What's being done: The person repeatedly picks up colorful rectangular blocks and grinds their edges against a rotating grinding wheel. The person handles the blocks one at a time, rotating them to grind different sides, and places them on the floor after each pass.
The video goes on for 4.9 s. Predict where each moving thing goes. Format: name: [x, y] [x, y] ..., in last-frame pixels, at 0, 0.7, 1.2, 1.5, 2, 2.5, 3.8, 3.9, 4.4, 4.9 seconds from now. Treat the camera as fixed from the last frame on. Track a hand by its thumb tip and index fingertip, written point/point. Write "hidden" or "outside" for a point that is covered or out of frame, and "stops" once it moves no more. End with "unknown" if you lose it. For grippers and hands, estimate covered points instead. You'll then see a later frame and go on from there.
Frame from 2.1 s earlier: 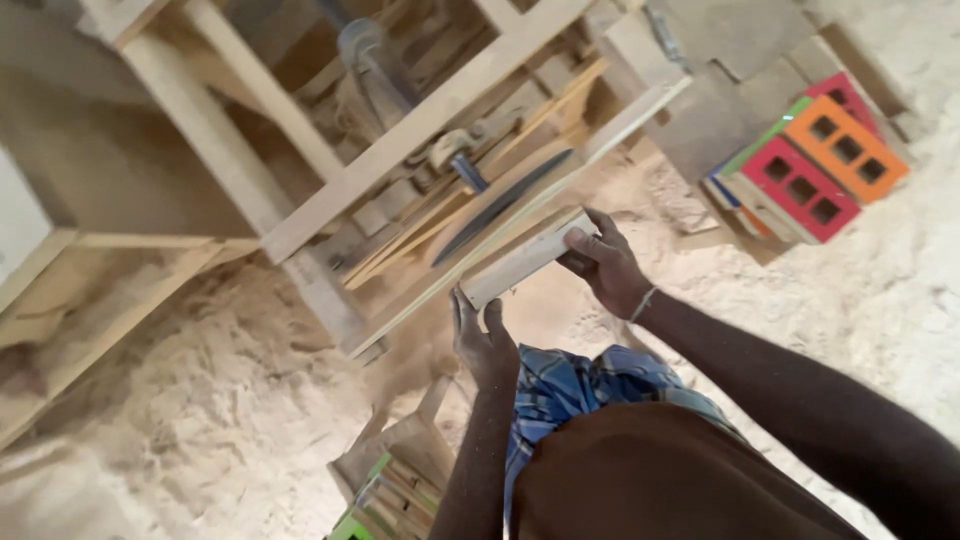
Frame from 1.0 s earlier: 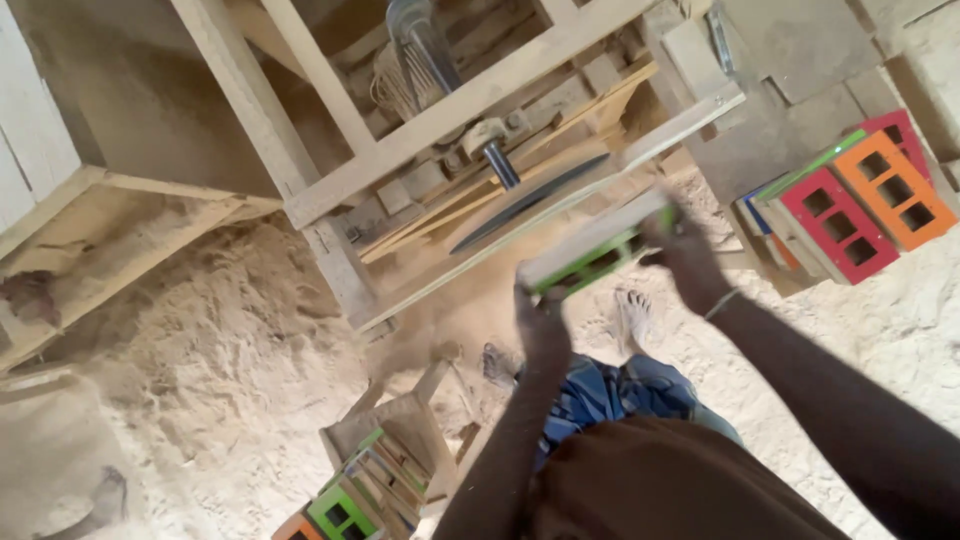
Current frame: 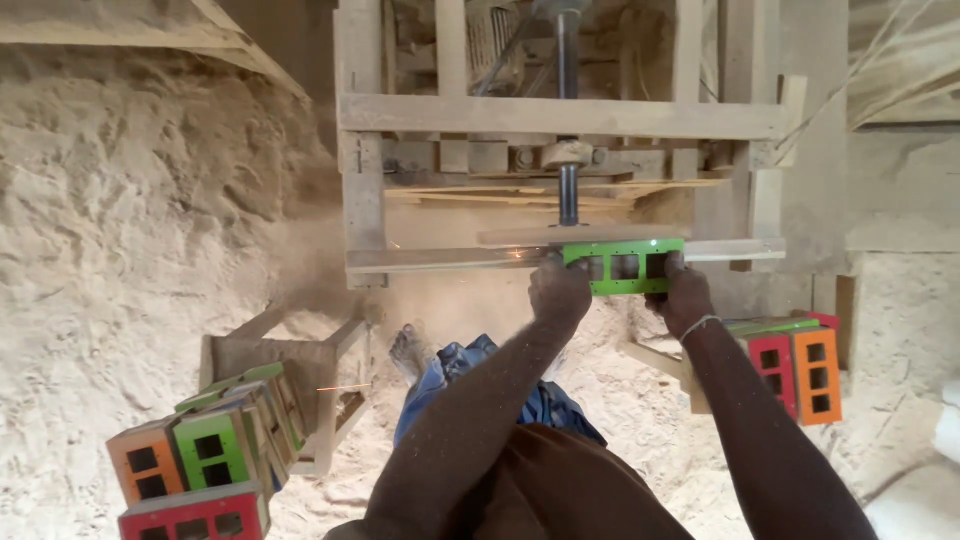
green three-window wooden block: [622, 267] [721, 375] [776, 407] [819, 423] [600, 367] [545, 282] hidden hidden hidden [843, 378]
red three-window wooden block: [192, 519] [192, 519] [192, 519] [192, 519] [192, 519] [192, 519] [192, 519] [232, 492] [468, 461] [597, 324]
left hand: [584, 263]/[565, 265] [695, 429]/[692, 390] [588, 438]/[577, 393] [524, 451]/[512, 414] [568, 399]/[560, 363] [510, 290]/[508, 279] [353, 431]/[316, 428] [245, 442]/[218, 498] [496, 405]/[430, 371] [535, 276]/[532, 269]
right hand: [676, 252]/[655, 271] [791, 411]/[771, 366] [837, 420]/[849, 409] [830, 423]/[921, 417] [665, 394]/[679, 351] [600, 273]/[588, 284] [743, 283]/[726, 279] [679, 269]/[669, 266] [545, 413]/[536, 358] [567, 273]/[550, 287]

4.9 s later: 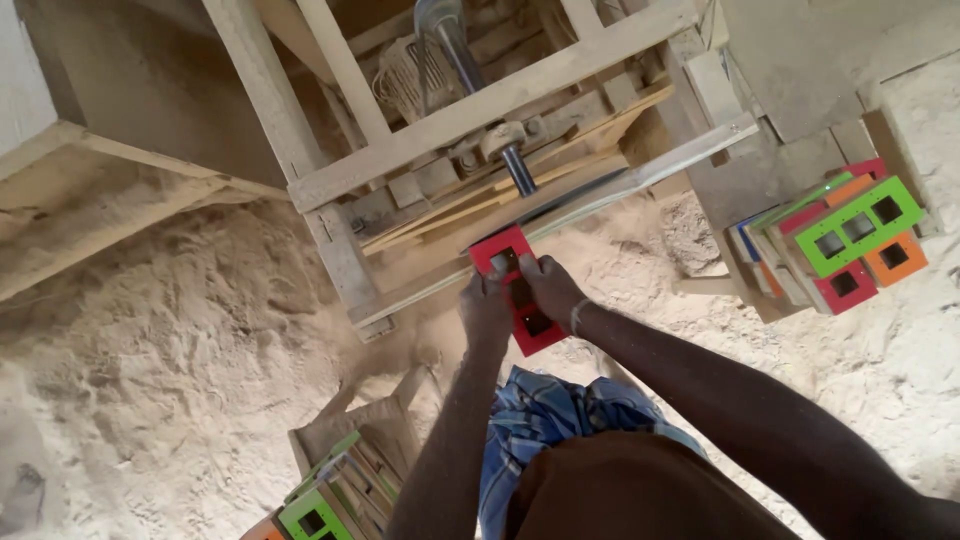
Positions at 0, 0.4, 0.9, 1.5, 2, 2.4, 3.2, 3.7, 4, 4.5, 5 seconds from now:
red three-window wooden block: [519, 289] [530, 268] [589, 241] [472, 291] [489, 262] [582, 215] [540, 236] [650, 214] [694, 304] [523, 282] [488, 259]
left hand: [494, 271]/[494, 266] [505, 247]/[503, 248] [564, 217]/[557, 227] [426, 324]/[428, 314] [448, 284]/[454, 283] [538, 243]/[537, 243] [501, 262]/[505, 263] [607, 243]/[592, 229] [615, 336]/[607, 301] [477, 304]/[485, 299] [458, 273]/[455, 275]
right hand: [526, 255]/[523, 273] [536, 235]/[537, 258] [591, 206]/[586, 230] [518, 271]/[511, 273] [531, 238]/[521, 252] [623, 198]/[609, 214] [582, 215]/[568, 227] [690, 201]/[669, 201] [730, 284]/[703, 254] [567, 254]/[560, 259] [533, 227]/[526, 237]

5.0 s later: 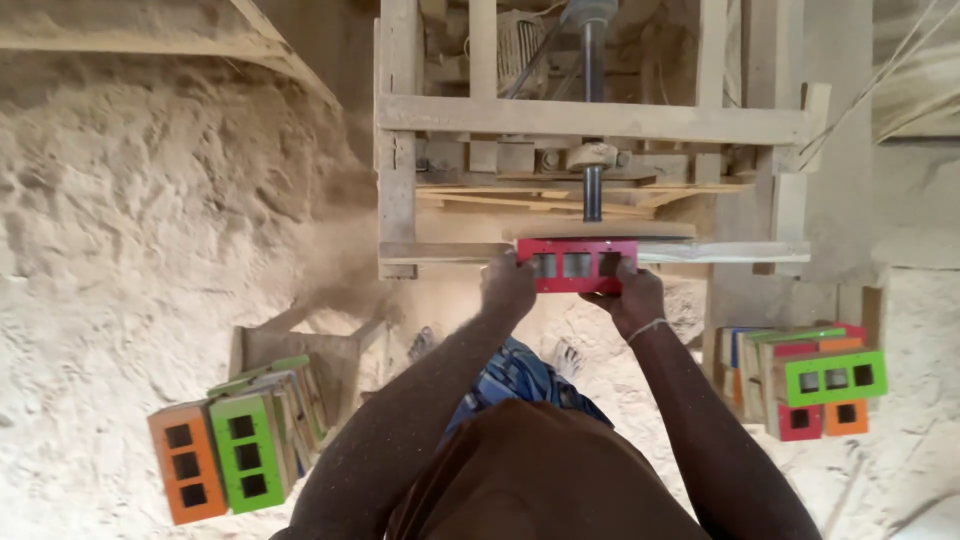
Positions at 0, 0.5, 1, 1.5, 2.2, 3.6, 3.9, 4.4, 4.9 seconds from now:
red three-window wooden block: [576, 266] [671, 257] [622, 324] [570, 292] [617, 320] [654, 284] [691, 281] [595, 271] [646, 254]
left hand: [532, 263]/[524, 262] [624, 252]/[611, 251] [632, 339]/[633, 316] [564, 266]/[560, 264] [623, 303]/[611, 283] [635, 286]/[631, 280] [684, 288]/[680, 283] [569, 297]/[555, 280] [620, 267]/[606, 269]
right hand: [629, 256]/[612, 261] [717, 251]/[701, 247] [656, 341]/[671, 314] [588, 262]/[578, 274] [659, 302]/[667, 279] [728, 286]/[700, 287] [772, 284]/[747, 283] [663, 285]/[660, 267] [715, 263]/[704, 255]

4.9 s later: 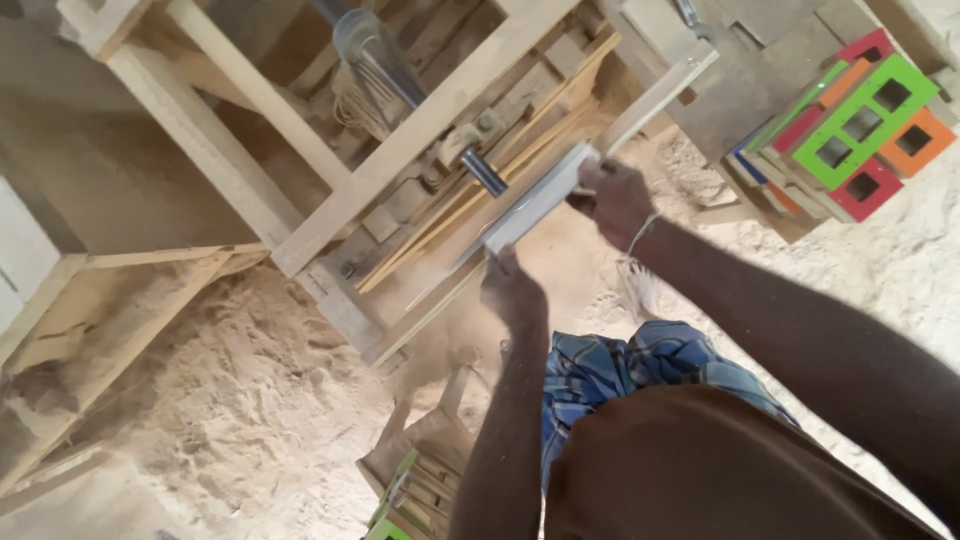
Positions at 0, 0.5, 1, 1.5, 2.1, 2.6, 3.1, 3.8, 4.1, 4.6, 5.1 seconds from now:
red three-window wooden block: [540, 199] [857, 147] hidden hidden [892, 120] stops
green three-window wooden block: [387, 532] [387, 532] [387, 532] [379, 499] [494, 337] [483, 261] [467, 249] [563, 138] [612, 197] [602, 266] [498, 267]
left hand: [505, 249]/[505, 253] [644, 320]/[621, 297] [510, 430]/[489, 420] [399, 457]/[375, 473] [477, 375]/[480, 353] [453, 307]/[460, 295] [440, 282]/[445, 278] [533, 176]/[528, 181] [558, 247]/[531, 229] [540, 320]/[527, 294] [468, 248]/[466, 243]
right hand: [586, 166]/[577, 164] [921, 91]/[928, 83] [656, 93]/[694, 78] unknown

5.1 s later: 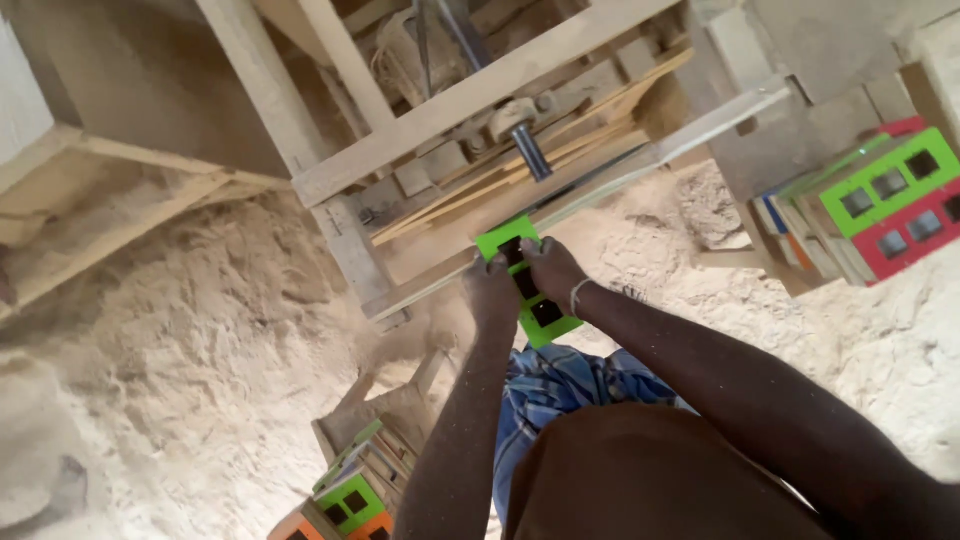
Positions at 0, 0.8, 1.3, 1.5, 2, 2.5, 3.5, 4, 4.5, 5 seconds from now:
green three-window wooden block: [530, 280] [597, 275] [480, 271] [500, 261] [616, 206] [560, 304] [602, 245] [603, 303] [531, 306] [492, 251]
left hand: [500, 254]/[497, 248] [581, 271]/[566, 246] [446, 300]/[448, 295] [468, 290]/[468, 286] [595, 230]/[590, 231] [544, 291]/[529, 271] [579, 223]/[572, 221] [624, 364]/[558, 318] [513, 364]/[480, 326] [448, 283]/[457, 290]
right hand: [527, 238]/[529, 259] [617, 254]/[620, 217] [529, 241]/[525, 252] [550, 229]/[545, 242] [688, 170]/[668, 187] [579, 282]/[575, 269] [607, 208]/[602, 228] [645, 342]/[644, 300] [597, 291]/[573, 287] [533, 235]/[528, 236]

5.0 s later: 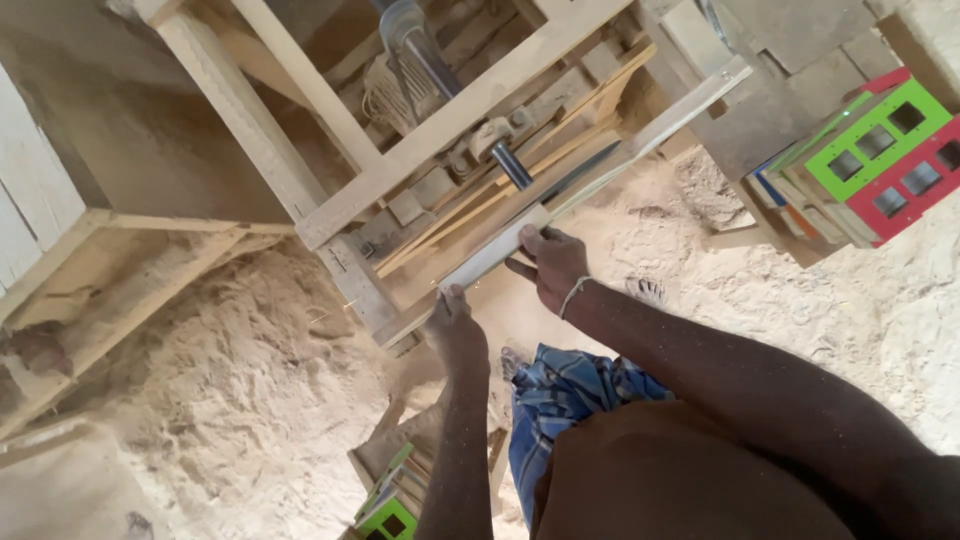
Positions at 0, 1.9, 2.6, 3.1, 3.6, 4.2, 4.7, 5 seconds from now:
green three-window wooden block: [492, 252] hidden [938, 100] stops
orange three-window wooden block: hidden [351, 510] [506, 282] [494, 229] [586, 207] [536, 273] [528, 216] [589, 177]
left hand: [452, 286]/[463, 293] [412, 468]/[365, 500] [490, 261]/[494, 259] [497, 226]/[499, 233] [566, 204]/[560, 209] [477, 326]/[483, 315] [485, 271]/[486, 265] [535, 238]/[530, 235]
right hand: [525, 229]/[520, 230] [700, 294]/[686, 267] [513, 233]/[523, 247] [518, 200]/[530, 222] [584, 172]/[581, 193] [560, 243]/[549, 246] [564, 202]/[556, 219] [618, 167]/[604, 186]

